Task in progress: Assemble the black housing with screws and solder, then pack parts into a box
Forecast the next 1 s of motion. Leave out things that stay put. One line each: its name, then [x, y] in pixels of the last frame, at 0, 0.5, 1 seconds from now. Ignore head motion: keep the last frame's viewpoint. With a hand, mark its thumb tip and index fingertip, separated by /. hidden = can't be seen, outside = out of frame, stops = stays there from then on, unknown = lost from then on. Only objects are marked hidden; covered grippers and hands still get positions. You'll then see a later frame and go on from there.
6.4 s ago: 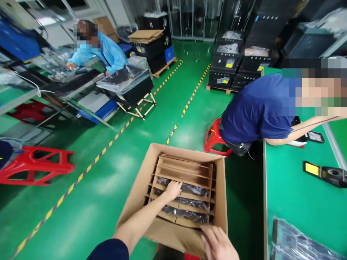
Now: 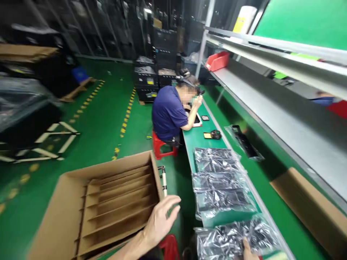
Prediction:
left hand: [174, 207]/[178, 202] [128, 189]/[123, 176] [134, 208]/[130, 201]

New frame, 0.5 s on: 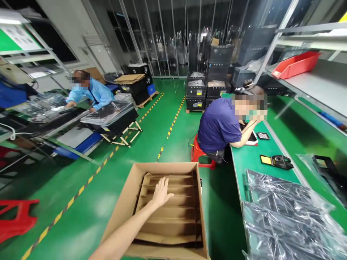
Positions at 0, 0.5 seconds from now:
left hand: [171, 194]/[169, 179] [172, 216]/[169, 205]

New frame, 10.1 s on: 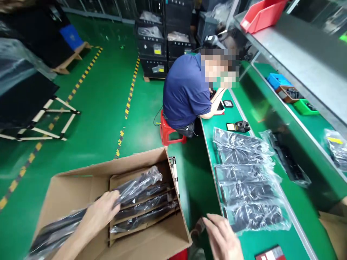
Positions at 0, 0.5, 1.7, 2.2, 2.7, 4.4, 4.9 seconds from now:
black housing in plastic bag: [98, 212] [191, 214] [241, 150] stops
black housing in plastic bag: [142, 196] [142, 196] [146, 194] [141, 197] hidden [246, 172] [246, 172]
left hand: [118, 202]/[119, 201] [211, 245]/[216, 240] [150, 201]/[148, 198] [144, 198]/[144, 193] unknown
right hand: [211, 232]/[203, 219] [219, 235]/[212, 211] unknown

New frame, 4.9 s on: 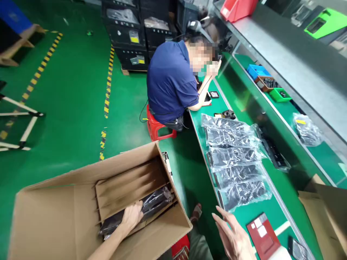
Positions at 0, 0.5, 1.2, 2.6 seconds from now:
black housing in plastic bag: [138, 211] [155, 230] [241, 178] [245, 180]
left hand: [140, 211]/[141, 207] [151, 254]/[157, 248] [217, 246]/[223, 241] [151, 217]/[149, 213]
right hand: [222, 226]/[213, 214] outside [250, 182]/[248, 171] [247, 187]/[246, 172]

